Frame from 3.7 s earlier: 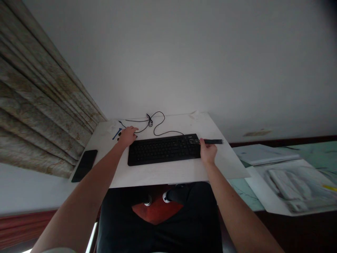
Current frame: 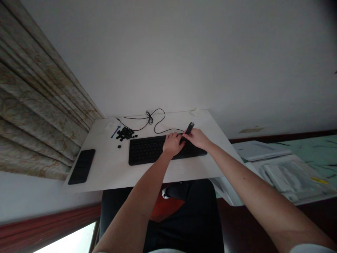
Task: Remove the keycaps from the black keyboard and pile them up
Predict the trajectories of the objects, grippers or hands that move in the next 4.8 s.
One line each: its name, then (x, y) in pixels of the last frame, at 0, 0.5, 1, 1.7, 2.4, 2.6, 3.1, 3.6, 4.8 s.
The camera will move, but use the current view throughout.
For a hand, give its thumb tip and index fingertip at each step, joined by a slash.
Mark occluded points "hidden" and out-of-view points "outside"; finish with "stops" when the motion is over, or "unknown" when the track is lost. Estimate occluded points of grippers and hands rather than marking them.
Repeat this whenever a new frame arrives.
black keycap puller: (187, 132) (189, 131) (188, 131) (189, 131) (189, 116) (205, 117) (217, 140) (214, 139) (213, 139)
black keycap: hidden hidden hidden hidden hidden hidden (176, 134) (144, 130) hidden
left hand: (184, 142)/(182, 139) (185, 143)/(184, 140) (184, 142)/(183, 140) (185, 138)/(183, 138) (184, 139)/(183, 139) (184, 138)/(183, 139) (180, 134)/(181, 136) (144, 131)/(143, 133) (133, 136)/(133, 138)
right hand: (183, 135)/(183, 137) (184, 134)/(183, 137) (184, 134)/(183, 136) (184, 134)/(184, 137) (183, 123)/(186, 124) (193, 120)/(194, 123) (207, 136)/(205, 141) (205, 137)/(204, 142) (205, 137)/(203, 141)

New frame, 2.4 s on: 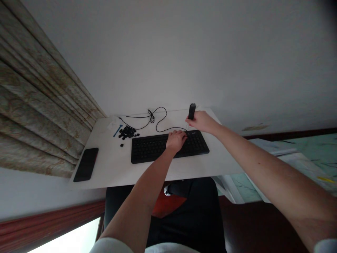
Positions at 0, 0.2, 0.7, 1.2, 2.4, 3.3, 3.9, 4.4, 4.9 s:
black keycap puller: (191, 115) (207, 117) (219, 139) (216, 138) (215, 138) (218, 139) (201, 127) (196, 129) (197, 128)
black keycap: hidden hidden (178, 133) (146, 129) hidden hidden hidden hidden hidden
left hand: (186, 138)/(185, 139) (185, 137)/(185, 138) (182, 133)/(182, 135) (145, 130)/(145, 131) (135, 135)/(135, 137) (189, 139)/(190, 137) (191, 140)/(188, 134) (189, 138)/(188, 137) (189, 138)/(189, 137)
right hand: (185, 122)/(188, 123) (195, 119)/(196, 122) (210, 136)/(207, 140) (208, 136)/(206, 142) (207, 136)/(205, 140) (209, 135)/(207, 139) (193, 128)/(195, 130) (191, 132)/(191, 135) (191, 131)/(191, 133)

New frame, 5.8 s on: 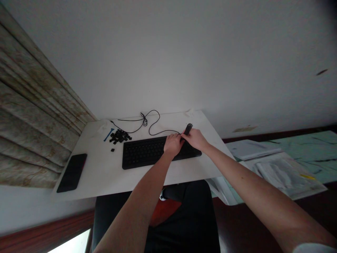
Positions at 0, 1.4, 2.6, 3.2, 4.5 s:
black keycap puller: (186, 133) (209, 140) (209, 140) (209, 139) (190, 131)
left hand: (183, 141)/(181, 139) (151, 133)/(151, 136) (174, 141)/(175, 141) (182, 141)/(183, 140) (186, 142)/(184, 138)
right hand: (182, 136)/(181, 138) (200, 137)/(198, 142) (200, 137)/(198, 141) (200, 137)/(198, 141) (186, 135)/(186, 136)

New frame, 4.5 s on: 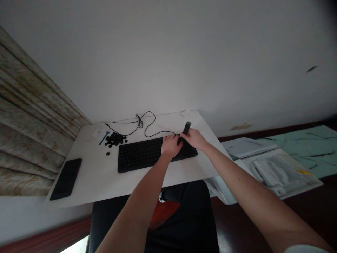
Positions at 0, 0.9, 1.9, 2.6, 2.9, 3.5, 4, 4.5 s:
black keycap puller: (185, 131) (193, 132) (187, 131) (193, 132) (189, 132) (188, 132) (186, 133) (186, 130)

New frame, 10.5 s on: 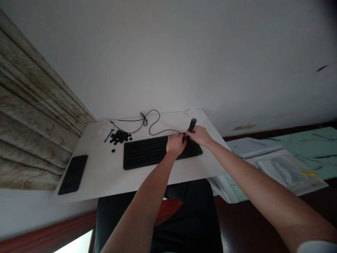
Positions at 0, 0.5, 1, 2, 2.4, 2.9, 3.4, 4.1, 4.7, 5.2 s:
black keycap puller: (191, 128) (193, 129) (196, 128) (190, 130) (197, 112) (210, 138) stops
black keycap: hidden hidden hidden hidden hidden (180, 139) (156, 132) (129, 133) hidden hidden
left hand: (186, 141)/(184, 139) (186, 141)/(184, 139) (186, 141)/(185, 138) (187, 140)/(185, 137) (184, 139)/(184, 138) (183, 138)/(183, 138) (157, 131)/(157, 131) (128, 134)/(129, 134) (134, 133)/(135, 129) (188, 141)/(188, 136)
right hand: (186, 132)/(187, 134) (188, 133)/(188, 134) (189, 132)/(189, 134) (186, 133)/(187, 136) (188, 119)/(190, 121) (201, 134)/(198, 138) stops

